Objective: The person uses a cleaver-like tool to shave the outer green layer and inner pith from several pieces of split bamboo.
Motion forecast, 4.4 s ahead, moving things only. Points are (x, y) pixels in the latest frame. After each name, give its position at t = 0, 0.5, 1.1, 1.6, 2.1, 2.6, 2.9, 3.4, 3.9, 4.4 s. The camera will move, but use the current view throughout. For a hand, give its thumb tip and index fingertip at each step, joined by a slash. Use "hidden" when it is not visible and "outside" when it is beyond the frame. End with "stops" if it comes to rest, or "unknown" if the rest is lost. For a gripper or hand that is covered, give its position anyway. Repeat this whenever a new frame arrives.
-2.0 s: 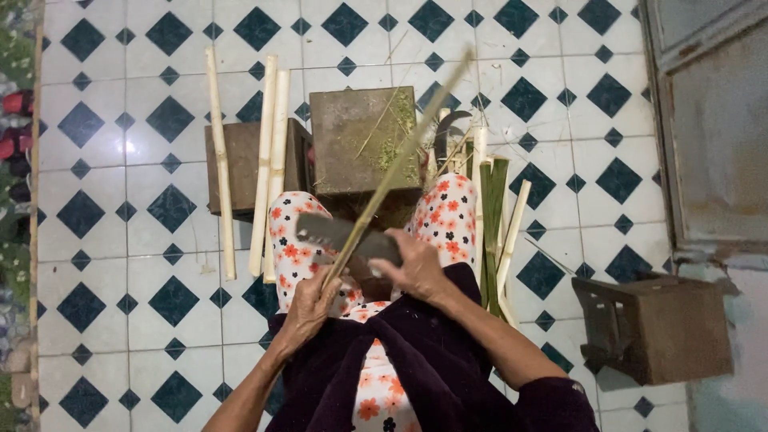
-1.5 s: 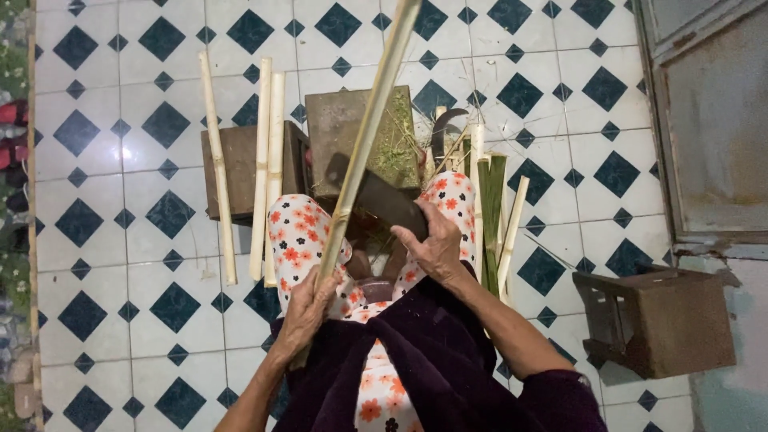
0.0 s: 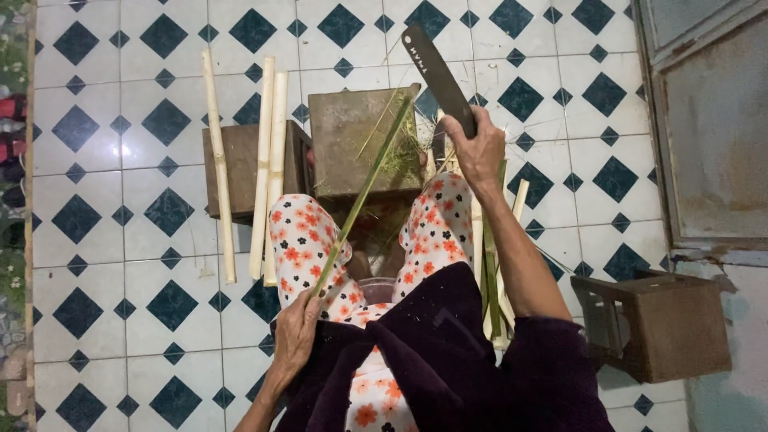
green split bamboo strip: (342, 238) (335, 224) (326, 213) (337, 222) (327, 244) (333, 230) (327, 231) (330, 245) (345, 199) (343, 247)
black cleaver: (442, 84) (373, 158) (322, 236) (353, 200) (465, 89) (379, 150) (399, 137) (430, 104) (339, 211) (448, 100)
left hand: (317, 301)/(324, 292) (319, 282)/(315, 283) (320, 273)/(307, 274) (323, 280)/(307, 287) (305, 302)/(296, 296) (312, 286)/(304, 286) (306, 283)/(302, 286) (306, 300)/(292, 299) (314, 277)/(305, 281) (304, 307)/(295, 314)
right hand: (447, 118)/(464, 113) (383, 193)/(402, 171) (341, 262)/(352, 228) (371, 227)/(379, 201) (465, 133)/(470, 133) (383, 182)/(402, 168) (406, 172)/(412, 160) (437, 137)/(445, 136) (353, 246)/(367, 208) (444, 137)/(457, 139)

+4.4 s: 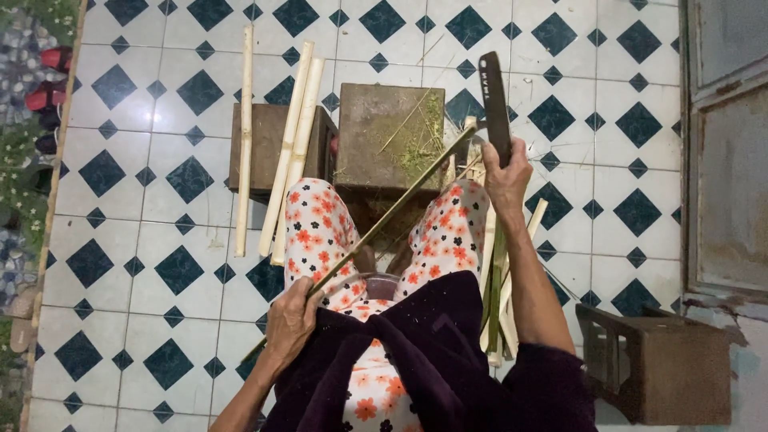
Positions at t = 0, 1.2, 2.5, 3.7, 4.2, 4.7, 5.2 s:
green split bamboo strip: (366, 239) (366, 196) (354, 211) (342, 223) (361, 242) (366, 224) (367, 222)
black cleaver: (496, 108) (347, 231) (347, 235) (438, 148) (488, 116) (382, 198) (393, 214)
left hand: (320, 292)/(310, 297) (326, 260)/(336, 251) (346, 275)/(333, 269) (331, 276)/(334, 274) (330, 297)/(339, 285) (342, 272)/(346, 265) (342, 266)/(347, 252)
right hand: (486, 144)/(497, 148) (369, 254)/(374, 217) (362, 263)/(372, 229) (434, 178)/(441, 170) (479, 147)/(493, 137) (394, 232)/(406, 202) (396, 244)/(410, 214)

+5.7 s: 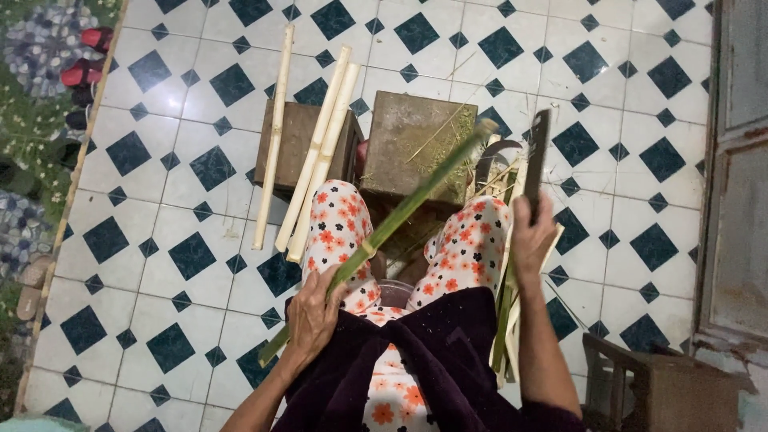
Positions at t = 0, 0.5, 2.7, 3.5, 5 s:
green split bamboo strip: (370, 246) (375, 253) (430, 266) (423, 274) (374, 251)
black cleaver: (536, 164) (495, 172) (468, 241) (460, 240) (561, 104)
right hand: (513, 197)/(528, 190) (482, 206)/(498, 186) (492, 258)/(442, 252) (483, 255)/(429, 253) (538, 146)/(556, 129)

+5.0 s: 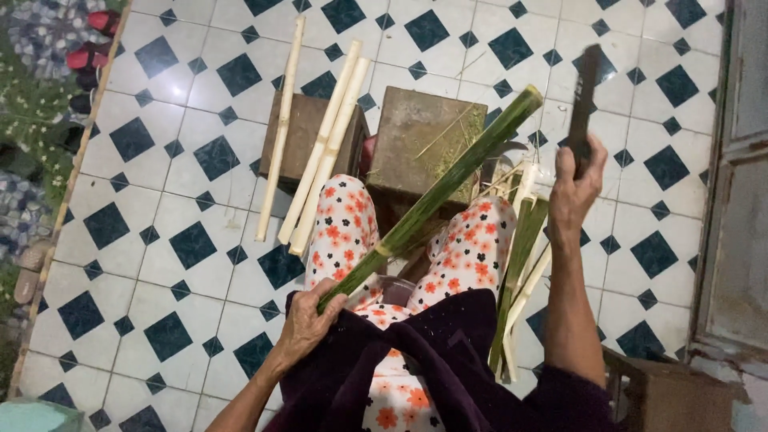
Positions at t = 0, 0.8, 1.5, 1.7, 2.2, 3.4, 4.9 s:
green split bamboo strip: (384, 251) (376, 226) (389, 226) (407, 224) (380, 232) (365, 202) (377, 217)
black cleaver: (582, 108) (460, 170) (474, 193) (384, 241) (511, 183) (398, 173) (410, 190)
left hand: (347, 294)/(344, 297) (347, 282)/(349, 285) (354, 274)/(345, 279) (362, 271)/(352, 277) (338, 280)/(328, 279) (195, 294)/(106, 284) (138, 382)/(171, 308)
right hand: (556, 150)/(575, 134) (459, 204)/(466, 176) (471, 221)/(479, 194) (404, 266)/(418, 232) (521, 209)/(494, 216) (415, 196)/(395, 223) (413, 218)/(403, 223)

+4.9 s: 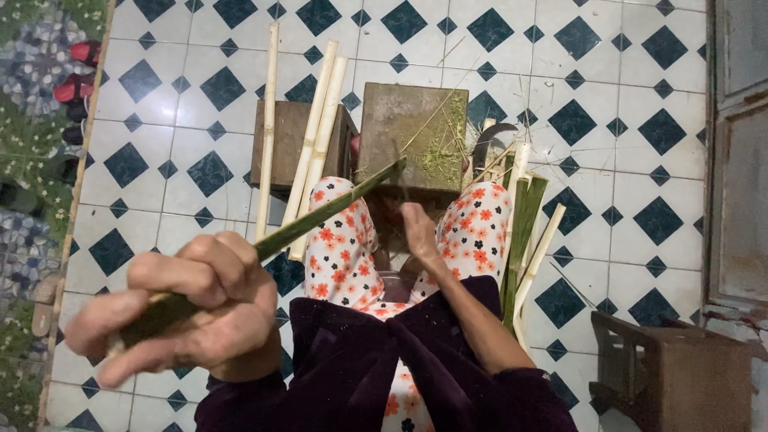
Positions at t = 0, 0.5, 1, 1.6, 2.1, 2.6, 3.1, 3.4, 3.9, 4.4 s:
green split bamboo strip: (348, 198) (326, 199) (342, 189) (352, 203) (318, 195) (324, 180) (295, 190) (314, 183) (312, 179) (289, 197)
black cleaver: (402, 179) (341, 196) (371, 194) (468, 163) (477, 142) (282, 217) (429, 163) (290, 212) (398, 180) (432, 140)
left hand: (116, 377)/(144, 303) (184, 303)/(242, 276) (87, 420)/(178, 354) (90, 401)/(171, 344) (11, 387)/(78, 327) (77, 343)/(137, 276) (43, 390)/(103, 319) (59, 354)/(114, 296) (75, 336)/(101, 275) (9, 388)/(63, 345)
right hand: (407, 206)/(399, 213) (363, 241)/(356, 218) (394, 217)/(386, 191) (460, 190)/(443, 179) (473, 166)/(466, 173) (335, 258)/(324, 224) (428, 182)/(415, 180) (342, 252)/(329, 220) (407, 196)/(392, 191) (434, 168)/(431, 177)

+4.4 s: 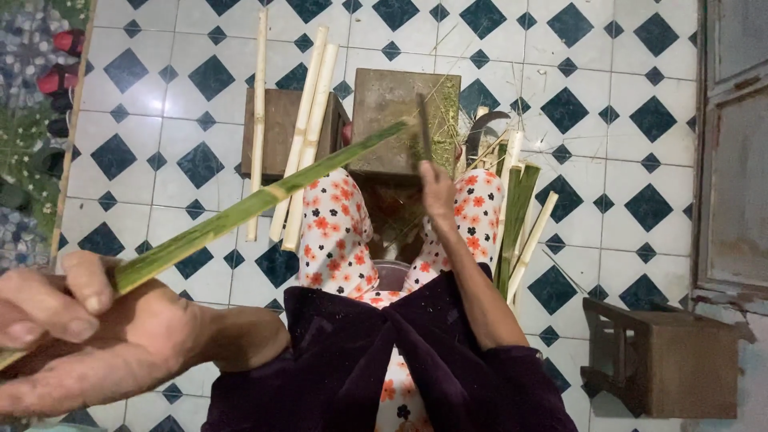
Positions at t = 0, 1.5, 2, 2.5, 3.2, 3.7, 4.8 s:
green split bamboo strip: (276, 192) (288, 223) (317, 178) (315, 182) (292, 214) (271, 194) (286, 164)
black cleaver: (424, 132) (424, 133) (269, 195) (411, 159) (459, 121) (407, 133) (275, 194)
left hand: outside/(39, 349) (97, 377)/(61, 407) (90, 373)/(172, 329) (126, 365)/(161, 361) (45, 363)/(47, 368) outside/(58, 318) (38, 325)/(97, 255)
right hand: (426, 161)/(423, 170) (431, 151)/(417, 167) (328, 238)/(313, 209) (410, 178)/(392, 180) (447, 162)/(433, 167) (412, 165)/(411, 166) (320, 235)/(309, 201)

